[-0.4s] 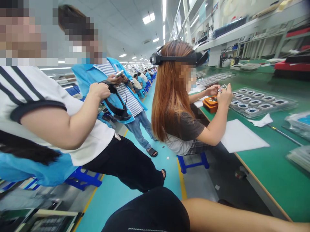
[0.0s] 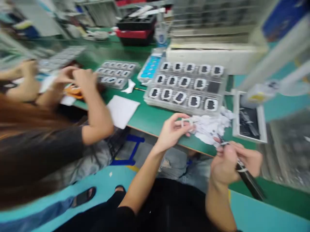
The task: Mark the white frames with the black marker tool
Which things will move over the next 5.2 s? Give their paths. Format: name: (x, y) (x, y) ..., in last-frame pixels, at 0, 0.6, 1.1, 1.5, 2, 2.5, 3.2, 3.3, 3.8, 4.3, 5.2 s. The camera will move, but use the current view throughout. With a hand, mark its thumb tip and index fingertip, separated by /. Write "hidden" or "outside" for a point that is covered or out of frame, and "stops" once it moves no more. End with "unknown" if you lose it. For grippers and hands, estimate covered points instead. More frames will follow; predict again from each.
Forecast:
black marker pen: (244, 171) (215, 150) (211, 150) (212, 150) (211, 150) (211, 150) (210, 150) (211, 151) (212, 152) (213, 153) (218, 152)
white plastic frame: (187, 122) (191, 126) (191, 127) (191, 127) (191, 128) (192, 127) (192, 127) stops
left hand: (198, 126)/(190, 118) (194, 129)/(195, 129) (193, 129)/(195, 129) (193, 129)/(196, 129) (194, 129)/(196, 129) (194, 129)/(196, 130) (195, 129)/(196, 130) (195, 129)/(196, 130) (194, 129)/(195, 132) (194, 131)/(196, 132) (196, 131)/(198, 130)
right hand: (229, 137)/(228, 141) (198, 133)/(201, 134) (197, 133)/(198, 134) (197, 132)/(199, 133) (197, 132)/(198, 134) (197, 132)/(198, 133) (197, 133)/(198, 133) (197, 133)/(198, 133) (198, 133)/(200, 134) (198, 133)/(200, 133) (200, 135)/(203, 133)

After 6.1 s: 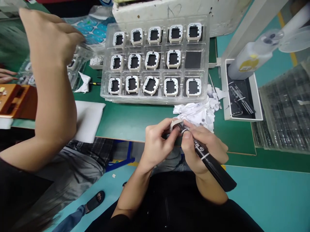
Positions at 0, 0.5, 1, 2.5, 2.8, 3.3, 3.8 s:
black marker pen: (206, 157) (205, 157) (211, 157) (213, 158) (212, 157) (216, 155) (224, 160)
white plastic frame: (177, 124) (177, 124) (175, 126) (174, 127) (172, 127) stops
left hand: (180, 127)/(182, 125) (180, 127)/(182, 126) (186, 134)/(182, 130) (188, 137)/(182, 128) (183, 134)/(180, 126) (182, 129)/(178, 123) (179, 126)/(176, 126)
right hand: (184, 131)/(186, 131) (184, 132)/(186, 134) (186, 133)/(188, 134) (187, 135)/(190, 135) (186, 137)/(189, 133) (197, 137)/(195, 132) (210, 147)/(211, 140)

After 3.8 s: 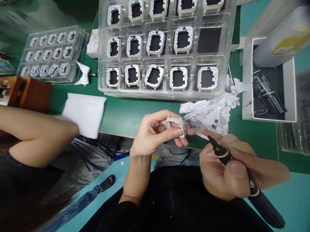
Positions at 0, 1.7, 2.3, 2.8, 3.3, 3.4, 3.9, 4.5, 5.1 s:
black marker pen: (246, 182) (246, 186) (253, 181) (249, 180) (246, 176) (246, 178) (240, 169) (232, 168) (217, 163)
white plastic frame: (176, 126) (173, 116) (213, 37) (212, 42) stops
white plastic frame: (114, 15) (114, 15) (114, 15) (114, 15) outside outside (175, 131) (175, 123) (180, 121)
left hand: (187, 129)/(183, 127) (186, 120)/(175, 108) (215, 26)/(211, 17) outside/(140, 1) (128, 14)/(115, 11) (121, 1)/(107, 1) (193, 125)/(185, 110) (190, 123)/(188, 122) (185, 122)/(189, 119)
right hand: (226, 159)/(229, 151) (219, 153)/(226, 154) (236, 152)/(239, 153) (227, 150)/(233, 152) (227, 148)/(231, 150) (227, 149)/(231, 150) (223, 144)/(227, 142) (197, 135)/(203, 136) (189, 132)/(191, 133)

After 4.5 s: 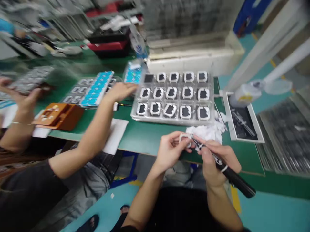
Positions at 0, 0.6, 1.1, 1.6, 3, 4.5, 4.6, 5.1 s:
black marker pen: (224, 168) (215, 166) (216, 167) (214, 168) stops
right hand: (200, 149)/(204, 149) (195, 147)/(196, 147) (195, 148)/(197, 145) (194, 148)/(196, 147) (195, 148)/(197, 148) stops

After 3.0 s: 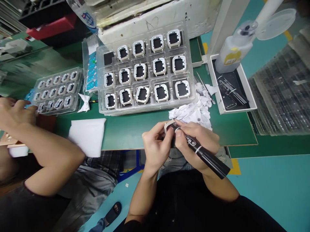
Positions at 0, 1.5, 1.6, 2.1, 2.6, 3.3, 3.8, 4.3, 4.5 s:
black marker pen: (200, 150) (201, 150) (200, 150) (198, 152) (202, 152) (207, 154) (220, 158) stops
right hand: (177, 132)/(178, 132) (178, 132)/(178, 132) (178, 132)/(178, 132) (177, 132)/(177, 135) (179, 133)/(179, 135) (179, 135)/(180, 135) (194, 137)/(193, 136) unknown

